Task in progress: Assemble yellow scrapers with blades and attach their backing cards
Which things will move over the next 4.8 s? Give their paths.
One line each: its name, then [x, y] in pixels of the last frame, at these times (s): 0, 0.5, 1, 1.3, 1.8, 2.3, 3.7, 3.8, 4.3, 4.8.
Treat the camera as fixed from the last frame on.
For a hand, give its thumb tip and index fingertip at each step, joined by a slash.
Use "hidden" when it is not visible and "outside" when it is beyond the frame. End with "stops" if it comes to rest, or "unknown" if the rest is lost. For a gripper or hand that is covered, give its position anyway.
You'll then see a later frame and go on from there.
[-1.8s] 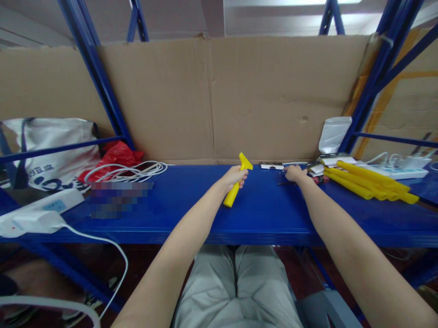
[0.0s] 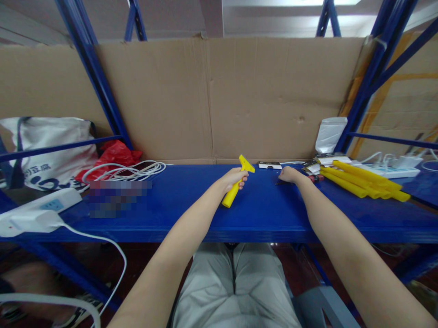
right hand: [280, 177]/[281, 175] [273, 174]/[273, 174] [253, 167]/[257, 166] [250, 168]/[255, 167] [252, 169]/[254, 167] [253, 169]/[254, 168] [252, 165]/[255, 159] [252, 164]/[254, 158] [253, 165]/[254, 156] [253, 168]/[255, 159]

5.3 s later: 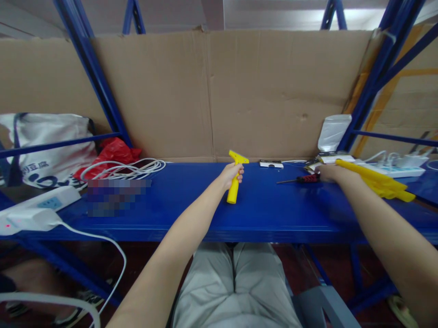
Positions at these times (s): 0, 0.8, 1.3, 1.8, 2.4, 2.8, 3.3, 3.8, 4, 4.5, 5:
red and black screwdriver: [305, 179] [276, 168] [276, 160] [283, 156] [281, 155] [281, 155] [281, 155] [280, 155] [277, 156] [269, 159] [271, 160]

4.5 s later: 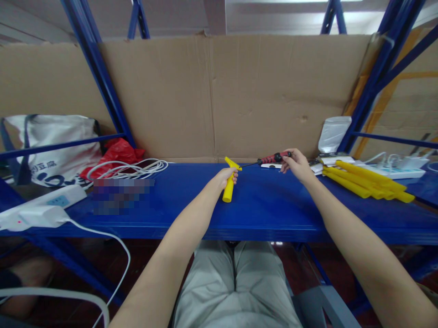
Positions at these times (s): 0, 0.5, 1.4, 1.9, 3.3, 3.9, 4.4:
right hand: [280, 156]/[283, 153] [284, 150]/[287, 152] [279, 156]/[282, 157] [279, 154]/[282, 159] [285, 149]/[286, 152] [287, 148]/[284, 154] [283, 152]/[288, 157]

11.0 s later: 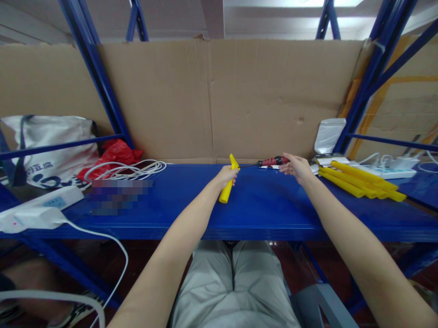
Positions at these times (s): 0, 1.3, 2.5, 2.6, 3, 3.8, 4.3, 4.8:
yellow scraper: [229, 179] [231, 180] [241, 180] [240, 180] [244, 181] [245, 180] [243, 178] [242, 176]
red and black screwdriver: [268, 162] hidden [289, 178] stops
left hand: [239, 172]/[240, 171] [241, 173]/[242, 172] [243, 184]/[250, 174] [242, 183]/[250, 173] [243, 185]/[253, 176] [244, 184]/[253, 174] [242, 182]/[249, 173] [242, 180]/[249, 171]

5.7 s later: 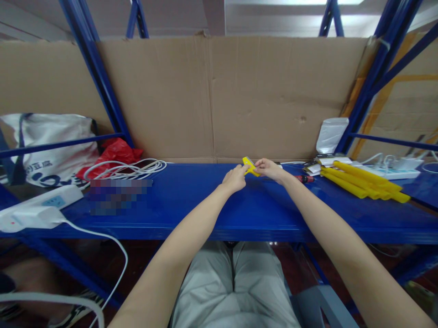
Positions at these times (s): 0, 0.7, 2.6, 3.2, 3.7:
left hand: [242, 177]/[250, 168] [242, 176]/[248, 165] [250, 180]/[248, 164] [250, 177]/[247, 163] [251, 176]/[251, 162]

